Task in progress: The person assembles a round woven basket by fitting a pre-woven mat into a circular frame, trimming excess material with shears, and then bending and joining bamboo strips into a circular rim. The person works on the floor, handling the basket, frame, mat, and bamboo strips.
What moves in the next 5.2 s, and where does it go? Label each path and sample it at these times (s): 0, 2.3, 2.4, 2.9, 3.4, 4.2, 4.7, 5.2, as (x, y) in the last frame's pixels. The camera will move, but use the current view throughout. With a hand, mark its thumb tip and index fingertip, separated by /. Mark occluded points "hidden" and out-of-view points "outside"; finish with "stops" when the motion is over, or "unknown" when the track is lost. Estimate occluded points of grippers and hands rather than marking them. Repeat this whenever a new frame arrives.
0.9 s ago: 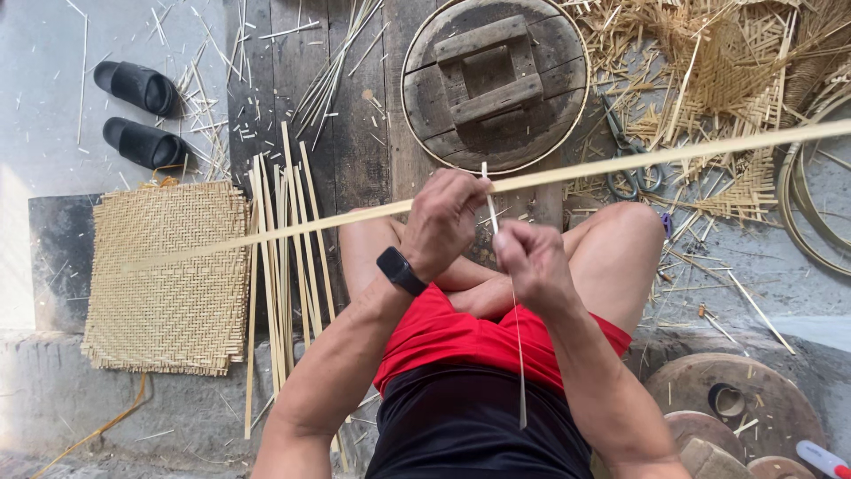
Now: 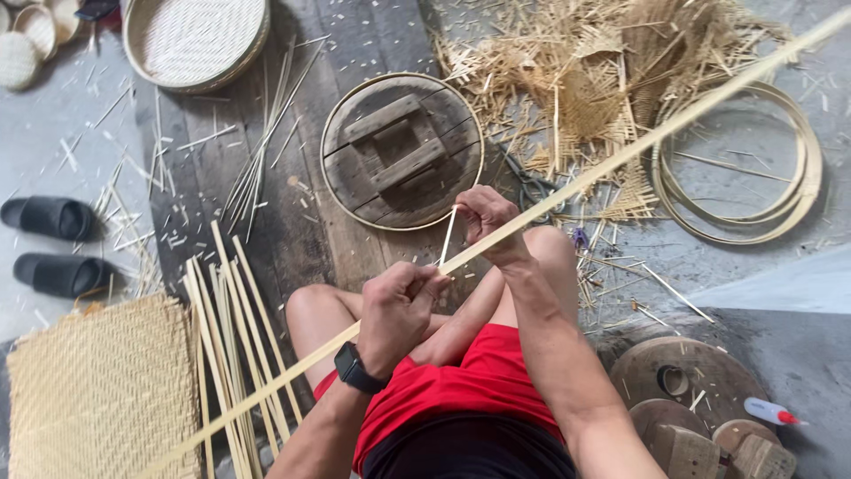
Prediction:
long bamboo rim strip (hoop): (445, 267) (371, 315) (381, 312) (398, 309) (403, 307) (391, 142) (395, 145) (412, 161)
thin bamboo binding strip: (448, 236) (371, 315) (381, 312) (398, 309) (403, 307) hidden hidden hidden
thin bamboo binding strip: hidden (500, 177) (436, 250) (541, 199) (547, 217) (411, 231) (415, 235) (423, 246)
left hand: (447, 278)/(436, 275) (178, 234)/(200, 230) (267, 225)/(286, 230) (387, 240)/(385, 260) (403, 257)/(403, 269) (364, 240)/(379, 234) (368, 243)/(385, 241) (380, 251)/(395, 250)
right hand: (456, 208)/(458, 206) (497, 199)/(462, 192) (475, 214)/(436, 215) (455, 231)/(409, 241) (461, 247)/(420, 250) (445, 238)/(445, 238) (445, 238)/(448, 241) (443, 246)/(447, 245)

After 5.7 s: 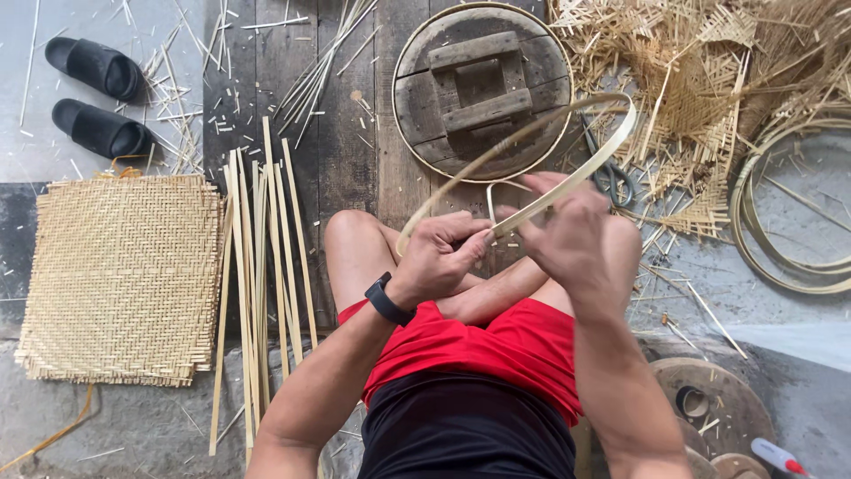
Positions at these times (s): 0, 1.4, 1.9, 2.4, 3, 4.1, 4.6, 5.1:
long bamboo rim strip (hoop): (519, 173) (517, 178) (605, 250) (503, 181) (562, 199) (484, 147) (629, 220) (524, 80)
thin bamboo binding strip: (495, 197) (488, 119) (483, 174) (461, 193) (436, 214) (435, 225) (462, 240) (494, 228)
left hand: (487, 237)/(497, 228) (502, 238)/(511, 230) (516, 283)/(525, 285) (484, 240)/(485, 238) (478, 260)/(492, 249) (468, 234)/(477, 224) (503, 283)/(508, 286) (467, 201)/(480, 177)
right hand: (510, 205)/(529, 188) (513, 238)/(518, 228) (514, 217)/(509, 230) (486, 272)/(487, 264) (474, 236)/(461, 229) (483, 245)/(483, 231) (488, 224)/(481, 233) (483, 241)/(484, 229)

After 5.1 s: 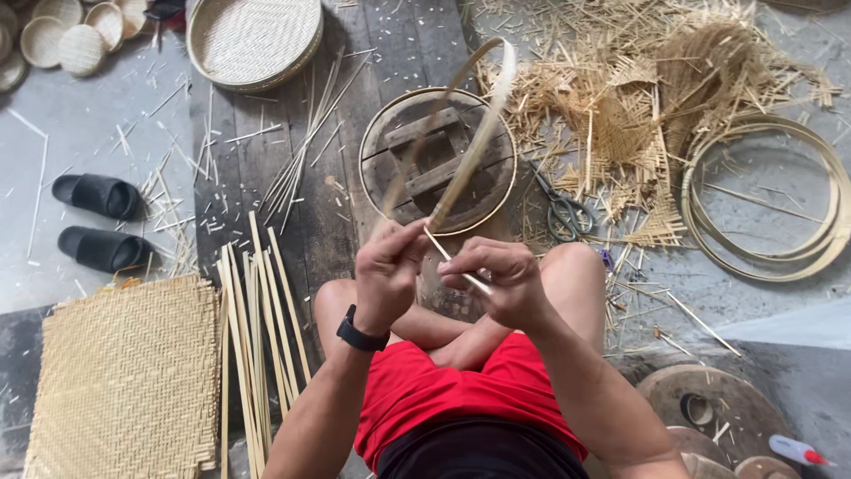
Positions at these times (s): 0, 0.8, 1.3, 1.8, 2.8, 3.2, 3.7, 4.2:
long bamboo rim strip (hoop): (452, 140) (473, 121) (485, 373) (278, 244) (326, 315) (313, 211) (328, 201) (432, 126)
thin bamboo binding strip: (455, 263) (414, 230) (428, 222) (451, 247) (461, 258) (477, 248) (492, 243) hidden
left hand: (428, 245)/(434, 223) (404, 242)/(399, 229) (433, 250)/(436, 246) (426, 238)/(433, 239) (455, 236)/(454, 251) (467, 240)/(476, 263) (480, 245)/(480, 275) (414, 185)/(415, 178)
right hand: (448, 277)/(446, 266) (418, 219)/(422, 221) (437, 234)/(437, 231) (458, 246)/(449, 238) (466, 257)/(470, 255) (475, 240)/(466, 241) (475, 225)/(478, 232) (442, 146)/(434, 156)

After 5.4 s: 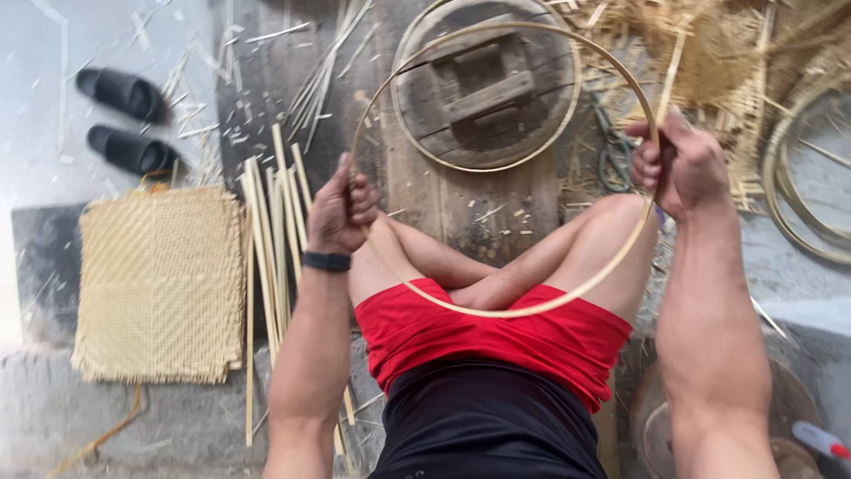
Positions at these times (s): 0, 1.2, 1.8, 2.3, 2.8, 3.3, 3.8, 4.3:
long bamboo rim strip (hoop): (505, 169) (543, 73) (542, 132) stops
flat bamboo strip: hidden hidden (300, 242) (312, 223) (321, 223) (318, 201) (347, 177) (426, 288)
flat bamboo strip: hidden hidden hidden (326, 304) (301, 238) (292, 243) (331, 194) (274, 199)
narrow flat bamboo strip: hidden hidden hidden (298, 234) (303, 262) (293, 261) (283, 256) (258, 229)
left hand: (339, 155)/(356, 182) (339, 248)/(331, 245) (320, 300)/(316, 308) (323, 294)/(320, 291) (311, 294)/(307, 287) (328, 335)/(333, 320) (344, 322)/(361, 316) (307, 270)/(318, 264)
right hand: (674, 109)/(632, 134) (707, 154)/(692, 156) (566, 173)/(562, 177) (350, 314)/(357, 308) (328, 309)/(333, 309) (321, 285)/(316, 276) (346, 255)/(341, 249) (432, 289)/(431, 307)

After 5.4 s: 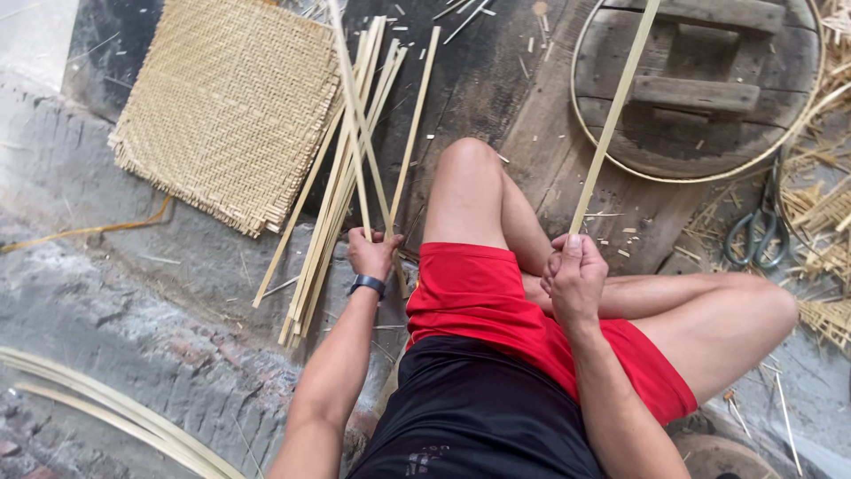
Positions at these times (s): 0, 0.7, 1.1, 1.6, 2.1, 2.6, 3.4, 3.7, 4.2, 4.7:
flat bamboo strip: (614, 113) (358, 136) (574, 112) (789, 159) (753, 208) (765, 218) (721, 134) (667, 52) outside outside
flat bamboo strip: (366, 140) (304, 144) (373, 125) (556, 247) (660, 232) (634, 256) (588, 218) (547, 155) (423, 70) (393, 149)
narrow flat bamboo strip: (351, 120) (395, 151) (396, 169) (382, 130) stops
thin bamboo binding strip: hidden hidden hidden hidden hidden hidden hidden hidden outside (608, 63)
left hand: (396, 232)/(369, 230) (399, 237)/(388, 225) (372, 221)/(375, 218) (381, 293)/(382, 296) (635, 243)/(642, 221) (625, 252)/(627, 256) (590, 210)/(597, 223) (542, 151)/(553, 169) (422, 70)/(434, 83) (468, 96)/(481, 106)
right hand: (569, 235)/(555, 245) (413, 252)/(411, 245) (539, 212)/(521, 233) (732, 214)/(694, 205) (710, 257)/(685, 244) (704, 230)/(686, 227) (610, 192)/(607, 201) (563, 134)/(559, 147) (471, 40)/(467, 22) (510, 135)/(509, 130)

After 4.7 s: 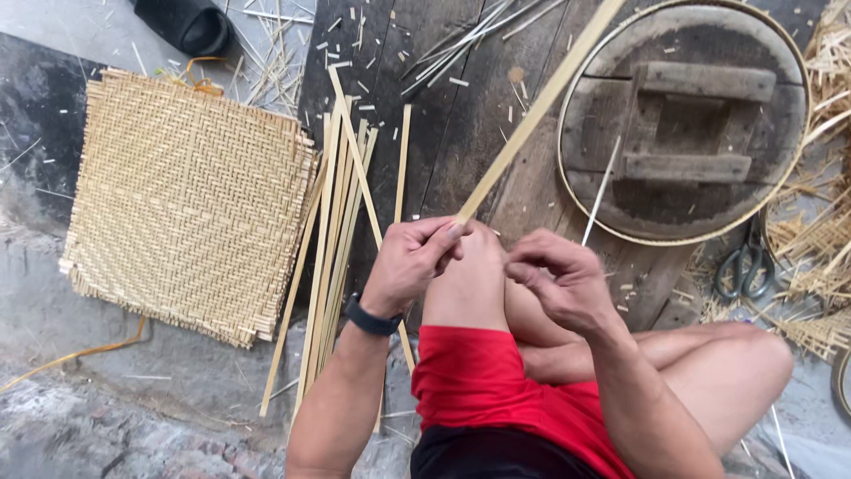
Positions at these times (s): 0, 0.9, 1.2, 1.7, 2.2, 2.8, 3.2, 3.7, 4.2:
flat bamboo strip: (539, 109) (743, 263) (752, 284) (786, 335) (833, 325) outside (806, 306) outside (848, 338)
flat bamboo strip: (389, 304) outside outside outside outside outside (373, 450) outside (361, 456)
thin bamboo binding strip: (601, 193) (651, 302) (655, 317) (655, 311) (625, 307) (621, 416) (558, 384) (634, 323) (581, 376)
left hand: (457, 227)/(471, 229) (572, 345)/(577, 349) (583, 361)/(589, 360) (601, 392)/(601, 396) (587, 364)/(592, 355) (619, 438)/(606, 440) (543, 351)/(548, 352) (597, 428)/(591, 432) (568, 363)/(576, 365)
right hand: (507, 267)/(505, 261) (616, 368)/(618, 366) (616, 383)/(614, 380) (601, 346)/(606, 343) (647, 406)/(642, 398) (626, 369)/(611, 377) (598, 410)/(609, 408) (578, 355)/(568, 351) (624, 429)/(636, 428)

